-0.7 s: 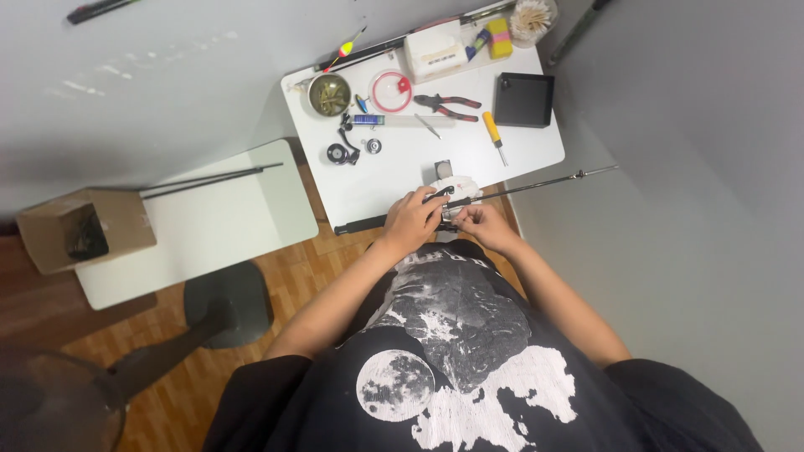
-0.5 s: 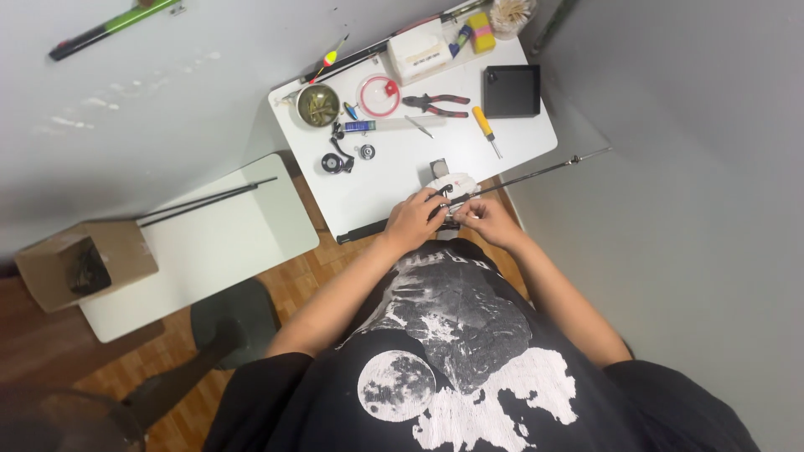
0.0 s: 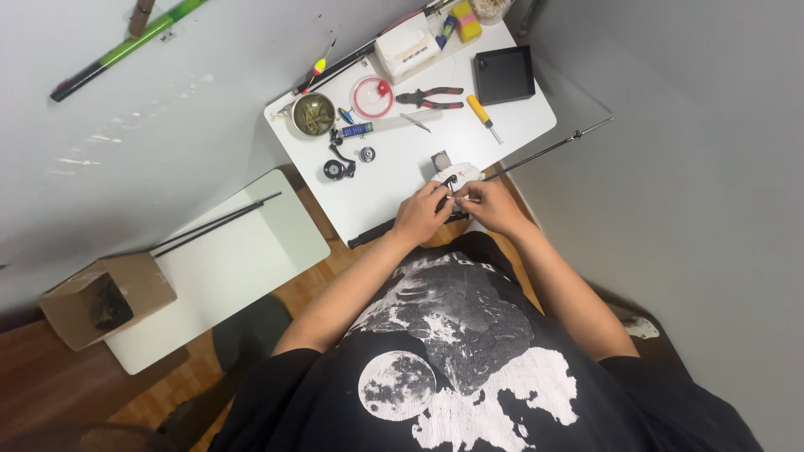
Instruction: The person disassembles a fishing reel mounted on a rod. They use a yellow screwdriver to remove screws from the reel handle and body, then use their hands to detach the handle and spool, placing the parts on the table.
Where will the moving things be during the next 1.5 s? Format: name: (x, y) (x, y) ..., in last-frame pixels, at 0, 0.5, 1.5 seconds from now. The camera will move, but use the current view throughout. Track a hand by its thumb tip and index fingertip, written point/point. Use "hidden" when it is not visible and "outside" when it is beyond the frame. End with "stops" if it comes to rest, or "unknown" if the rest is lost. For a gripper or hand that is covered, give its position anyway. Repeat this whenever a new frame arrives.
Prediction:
small metal reel part: (454, 197) (460, 196) (468, 185)
left hand: (452, 202)/(449, 197) (456, 198)/(452, 191) (467, 193)/(463, 188)
right hand: (458, 201)/(461, 202) (464, 198)/(464, 197) (471, 188)/(475, 188)

